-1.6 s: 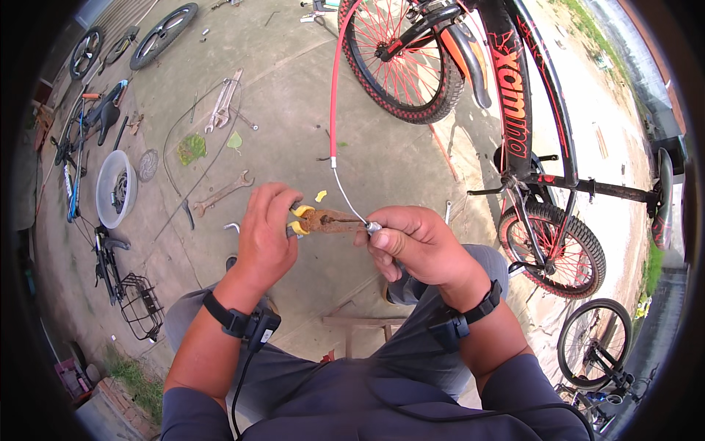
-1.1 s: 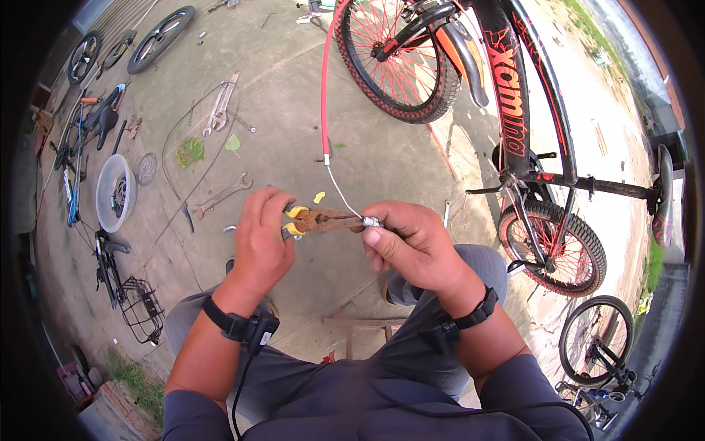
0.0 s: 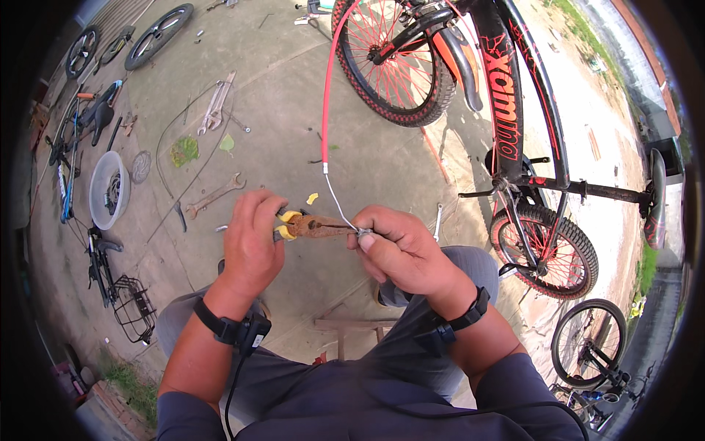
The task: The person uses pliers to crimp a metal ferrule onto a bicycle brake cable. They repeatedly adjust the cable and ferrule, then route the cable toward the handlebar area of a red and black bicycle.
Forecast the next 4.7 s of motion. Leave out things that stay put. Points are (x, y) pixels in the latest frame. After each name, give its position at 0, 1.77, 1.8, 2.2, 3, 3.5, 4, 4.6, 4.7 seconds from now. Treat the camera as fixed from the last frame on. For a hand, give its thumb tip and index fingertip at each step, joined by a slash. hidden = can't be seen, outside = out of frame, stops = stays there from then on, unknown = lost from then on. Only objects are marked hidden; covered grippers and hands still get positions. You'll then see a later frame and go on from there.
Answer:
rusty yellow-handled needle-nose pliers: (297, 226) (271, 240) (271, 243) (268, 265) (261, 290) (245, 287) (291, 278) (301, 261) (307, 260)
red brake cable with metal end fitting: (325, 163) (340, 173) (339, 175) (346, 190) (360, 216) (378, 193) (386, 200) (380, 203) (381, 205)
left hand: (269, 228)/(279, 201) (212, 248)/(231, 228) (211, 248)/(230, 230) (225, 288)/(234, 267) (207, 292)/(229, 279) (219, 306)/(225, 288) (244, 292)/(272, 258) (235, 251)/(276, 220) (247, 246)/(282, 214)
right hand: (361, 239)/(352, 247) (372, 256)/(367, 238) (372, 257)/(367, 239) (375, 271)/(373, 259) (381, 303)/(388, 292) (395, 293)/(394, 281) (405, 296)/(397, 288) stops

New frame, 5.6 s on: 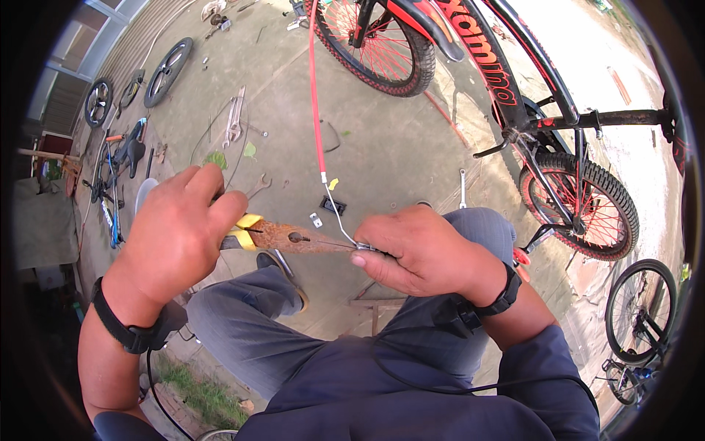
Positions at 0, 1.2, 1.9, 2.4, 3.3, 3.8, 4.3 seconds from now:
rusty yellow-handled needle-nose pliers: (266, 234) (291, 263) (296, 259) (292, 250) (289, 250) (282, 245) (293, 172)
left hand: (221, 221)/(227, 208) (290, 289)/(284, 271) (275, 279)/(276, 257) (257, 270)/(265, 247) (251, 266)/(262, 244) (258, 264)/(261, 244) (354, 214)/(339, 190)
right hand: (354, 263)/(363, 253) (354, 247)/(349, 234) (361, 245)/(360, 229) (366, 244)/(364, 230) (366, 248)/(369, 237) (369, 246)/(378, 238) (362, 251)/(378, 240)

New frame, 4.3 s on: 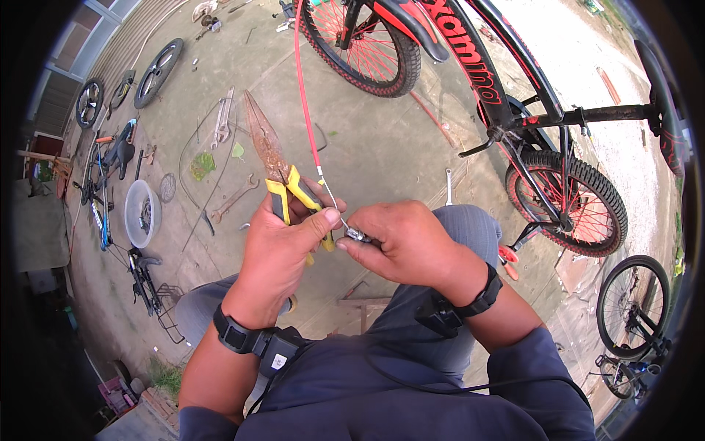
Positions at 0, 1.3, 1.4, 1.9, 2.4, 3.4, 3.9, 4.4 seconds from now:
rusty yellow-handled needle-nose pliers: (277, 169) (258, 172) (259, 170) (259, 175) (275, 182) stops
red brake cable with metal end fitting: (318, 166) (299, 158) (299, 157) (300, 154) stops
left hand: (336, 210)/(322, 186) (321, 198)/(303, 181) (322, 197)/(303, 179) (329, 198)/(306, 179) (330, 210)/(314, 193) (343, 231)/(328, 198) (342, 231)/(324, 196) (339, 219)/(322, 191)
right hand: (345, 247)/(361, 235) (354, 246)/(347, 227) (355, 243)/(346, 229) (358, 230)/(345, 216) (366, 216)/(351, 212) (357, 237)/(339, 204) (358, 239)/(349, 213) (356, 238)/(347, 212)

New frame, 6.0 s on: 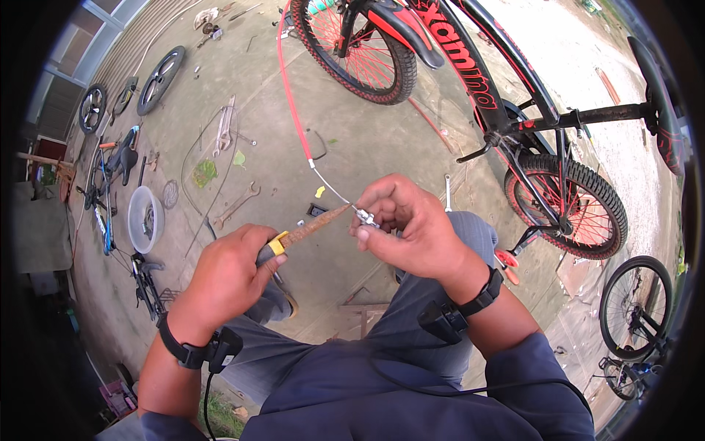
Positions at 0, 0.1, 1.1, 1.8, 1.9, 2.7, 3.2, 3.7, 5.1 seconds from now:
rusty yellow-handled needle-nose pliers: (290, 237) (290, 237) (287, 234) (281, 241) (280, 244) (180, 226) (214, 235) (249, 229) (347, 284)
red brake cable with metal end fitting: (310, 159) (310, 159) (313, 160) (313, 171) (314, 173) (234, 180) (256, 188) (299, 169) (259, 159)
left hand: (278, 261)/(273, 238) (279, 261)/(273, 239) (264, 255)/(267, 228) (249, 262)/(251, 234) (250, 268)/(248, 240) (161, 243)/(164, 228) (185, 251)/(189, 229) (224, 254)/(225, 235) (317, 296)/(328, 285)
right hand: (360, 231)/(360, 206) (361, 232)/(361, 204) (369, 224)/(367, 206) (362, 235)/(357, 221) (356, 241)/(355, 223) (362, 258)/(378, 252) (374, 254)/(381, 252) (388, 287)/(388, 289) (342, 304)/(336, 279)

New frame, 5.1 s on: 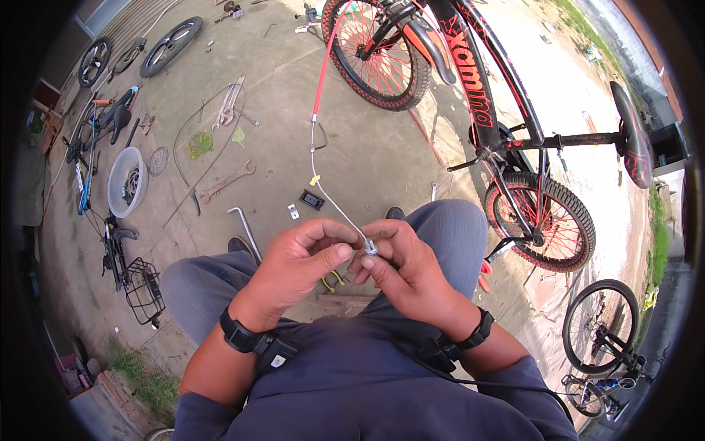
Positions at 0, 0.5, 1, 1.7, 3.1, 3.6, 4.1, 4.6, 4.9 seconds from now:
rusty yellow-handled needle-nose pliers: (329, 279) (329, 279) (329, 279) (329, 279) (329, 279) (329, 279) (329, 279) (317, 270) (281, 222)
red brake cable with metal end fitting: (315, 114) (311, 120) (287, 123) (277, 118) (281, 125) stops
left hand: (346, 248)/(356, 240) (344, 245)/(348, 241) (239, 184)/(243, 184) (318, 282)/(322, 270) (325, 282)/(326, 277) (303, 262)/(303, 258) (309, 262)/(307, 263) (310, 266)/(309, 266) (294, 232)/(287, 226)
right hand: (366, 259)/(362, 235) (363, 257)/(362, 241) (315, 207)/(316, 206) (328, 149)/(332, 147) (320, 126)/(319, 118) (321, 123)/(324, 116) (320, 123)/(321, 117) (319, 125)/(320, 118) (316, 128)/(317, 120)

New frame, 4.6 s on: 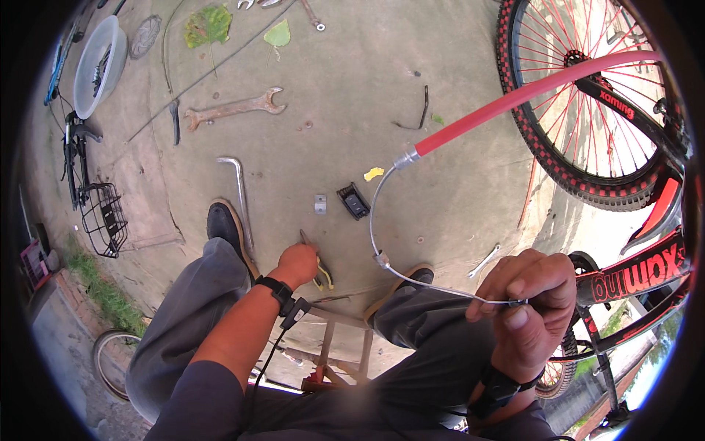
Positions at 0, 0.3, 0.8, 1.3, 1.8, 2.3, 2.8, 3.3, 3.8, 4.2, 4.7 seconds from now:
rusty yellow-handled needle-nose pliers: (317, 263) (296, 192) (290, 190) (200, 215) hidden outside outside outside outside outside outside
red brake cable with metal end fitting: (415, 152) (416, 150) (408, 157) (361, 213) hidden hidden hidden hidden hidden hidden hidden
left hand: (312, 259)/(310, 255) (309, 219)/(302, 202) (305, 222)/(300, 203) (204, 211)/(228, 167) unknown
right hand: (504, 316)/(516, 288) (495, 320)/(510, 293) (473, 343)/(488, 316) (452, 378)/(450, 352) outside outside outside outside outside outside outside

